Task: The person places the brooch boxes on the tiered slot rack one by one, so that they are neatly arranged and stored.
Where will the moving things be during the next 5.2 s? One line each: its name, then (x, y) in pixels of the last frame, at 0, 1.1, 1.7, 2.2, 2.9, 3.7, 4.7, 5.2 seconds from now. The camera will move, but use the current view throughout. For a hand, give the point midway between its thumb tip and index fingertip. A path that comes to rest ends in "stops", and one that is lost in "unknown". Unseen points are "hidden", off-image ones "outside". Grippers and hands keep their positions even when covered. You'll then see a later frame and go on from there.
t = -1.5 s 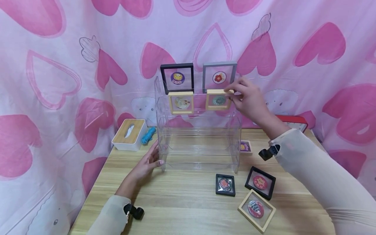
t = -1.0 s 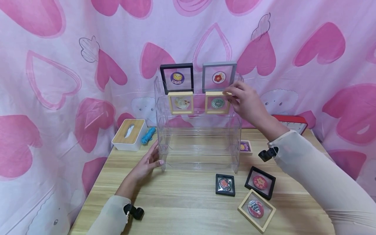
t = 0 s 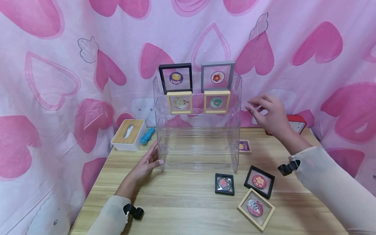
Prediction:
small pale pink box with purple brooch: (243, 146) (244, 146) (245, 146) (249, 141) (257, 132) (236, 124) (196, 122) (185, 125)
right hand: (249, 107) (246, 141) (248, 141) (254, 135) (263, 125) (243, 118) (199, 121) (188, 123)

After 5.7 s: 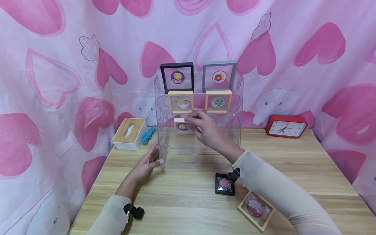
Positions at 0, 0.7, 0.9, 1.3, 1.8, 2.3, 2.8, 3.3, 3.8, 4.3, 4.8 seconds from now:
small black box with red-and-black brooch: (225, 184) (225, 184) (225, 184) (225, 184) (225, 184) (225, 185) (224, 186) (224, 187) (224, 179) (227, 161) (225, 137)
right hand: (187, 124) (205, 130) (213, 136) (222, 153) (228, 174) (230, 180) (229, 181) (229, 181) (228, 174) (233, 157) (234, 135)

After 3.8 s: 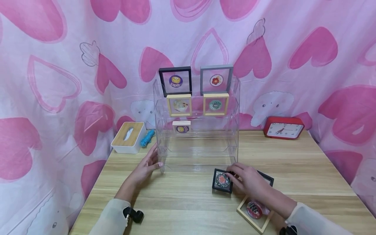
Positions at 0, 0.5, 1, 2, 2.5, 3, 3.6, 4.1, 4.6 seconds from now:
small black box with red-and-black brooch: (223, 181) (225, 162) (223, 139) (215, 127) stops
right hand: (227, 176) (231, 158) (231, 136) (218, 124) (219, 124) (226, 125) (244, 132) (250, 149) (250, 166)

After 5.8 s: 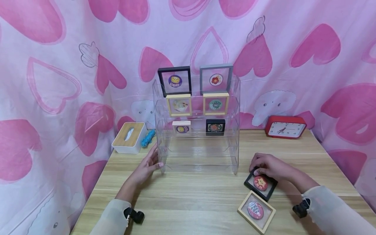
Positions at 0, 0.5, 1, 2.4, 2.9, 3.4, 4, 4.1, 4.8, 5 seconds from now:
black frame box with red star brooch: (261, 183) (261, 179) (259, 171) (218, 147) (197, 141) (189, 143) (183, 145) stops
right hand: (253, 173) (256, 168) (257, 161) (224, 140) (202, 137) (193, 138) (187, 143) stops

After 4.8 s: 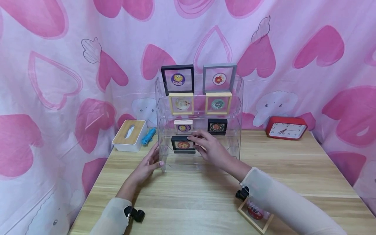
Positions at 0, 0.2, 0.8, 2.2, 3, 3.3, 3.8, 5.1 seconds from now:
wood-colored frame box with red tree brooch: (256, 211) (256, 211) (256, 211) (256, 211) (256, 211) (257, 211) (256, 207) (245, 173)
right hand: (191, 143) (191, 144) (203, 145) (252, 181) (251, 198) (251, 198) (252, 193) (251, 164)

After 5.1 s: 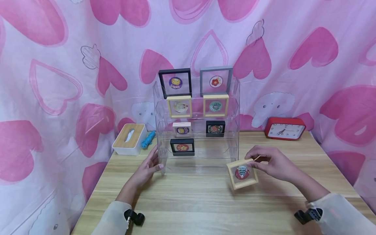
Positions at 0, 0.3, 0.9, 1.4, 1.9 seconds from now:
wood-colored frame box with red tree brooch: (243, 174) (237, 163) (224, 147) (218, 139) (214, 143)
right hand: (249, 164) (245, 156) (233, 142) (227, 135) (222, 142)

